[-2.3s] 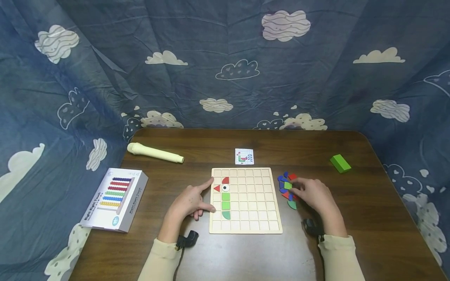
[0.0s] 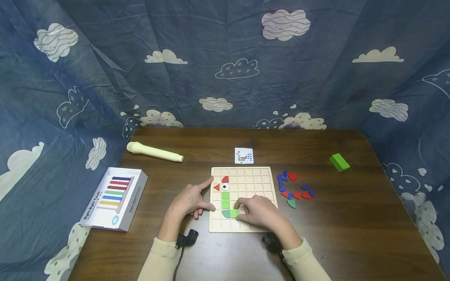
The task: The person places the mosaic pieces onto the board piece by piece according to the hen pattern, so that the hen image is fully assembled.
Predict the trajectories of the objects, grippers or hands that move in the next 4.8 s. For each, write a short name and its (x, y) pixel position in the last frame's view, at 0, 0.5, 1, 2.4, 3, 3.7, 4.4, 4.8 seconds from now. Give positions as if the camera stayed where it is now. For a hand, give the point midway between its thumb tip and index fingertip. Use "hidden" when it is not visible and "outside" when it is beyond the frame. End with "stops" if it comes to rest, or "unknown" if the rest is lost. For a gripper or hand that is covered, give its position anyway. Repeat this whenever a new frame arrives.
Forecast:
red quarter-circle tile: (297, 196) (297, 196) (297, 196) (298, 194) (296, 190) (289, 189) (291, 188) (279, 185)
right hand: (242, 213) (240, 213) (240, 213) (303, 192) (304, 190) (295, 188) (298, 189) (286, 186)

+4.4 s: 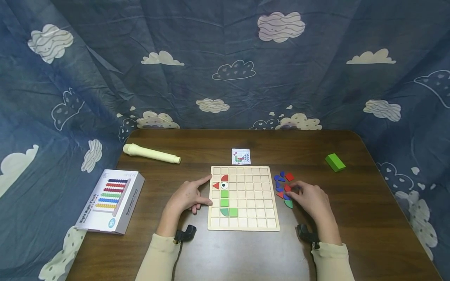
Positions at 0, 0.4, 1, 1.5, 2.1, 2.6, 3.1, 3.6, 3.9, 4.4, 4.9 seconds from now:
red quarter-circle tile: (288, 188) (277, 185) (234, 203) stops
red square tile: (289, 177) (289, 177) (289, 177) (289, 177) (289, 177) (289, 177) (288, 176) (291, 177) (268, 182) (242, 201) (241, 202)
right hand: (295, 188) (283, 186) (241, 203) (239, 202) (249, 191) (297, 177) (296, 178) (299, 179) (276, 183) (250, 200) (249, 201)

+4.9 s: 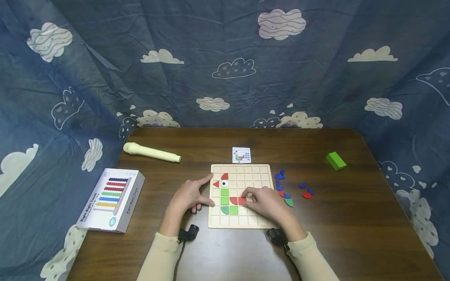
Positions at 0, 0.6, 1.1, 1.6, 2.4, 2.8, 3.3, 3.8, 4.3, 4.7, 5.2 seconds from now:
red quarter-circle tile: (307, 195) (307, 195) (307, 194) (304, 193) (296, 195) (294, 192) (253, 200) stops
right hand: (249, 200) (260, 191) (310, 192) (308, 191) (302, 194) (299, 192) (259, 200) (256, 200) (255, 200) (257, 197) (296, 200)

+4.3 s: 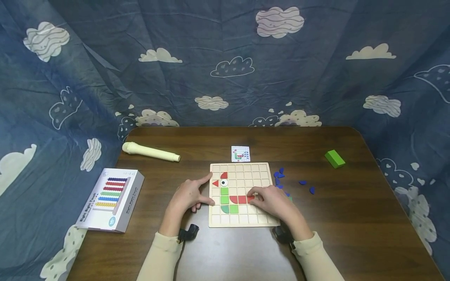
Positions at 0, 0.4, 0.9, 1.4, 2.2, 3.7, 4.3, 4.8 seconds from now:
green quarter-circle tile: (290, 199) (290, 199) (288, 199) (290, 197) (274, 196) (242, 208) stops
right hand: (254, 198) (257, 196) (295, 198) (296, 196) (278, 197) (247, 207) (249, 204) (288, 189)

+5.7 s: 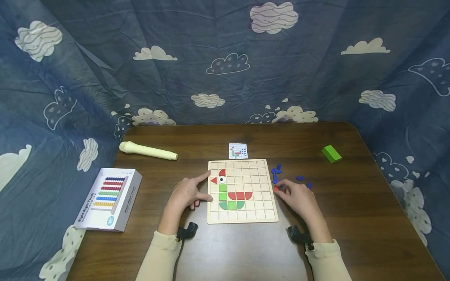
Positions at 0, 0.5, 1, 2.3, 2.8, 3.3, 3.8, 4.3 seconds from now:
red triangle tile: (276, 189) (262, 193) (233, 215) stops
right hand: (281, 187) (267, 192) (238, 214) (237, 214) (239, 213) (284, 181) (288, 184) (291, 181)

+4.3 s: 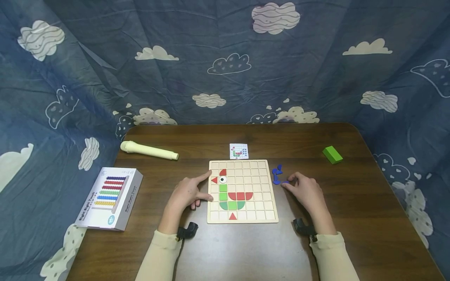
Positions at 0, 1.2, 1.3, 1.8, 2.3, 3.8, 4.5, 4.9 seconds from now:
blue semicircle tile: (285, 182) (250, 186) stops
right hand: (292, 182) (256, 186) (255, 186) (255, 186) (283, 171) stops

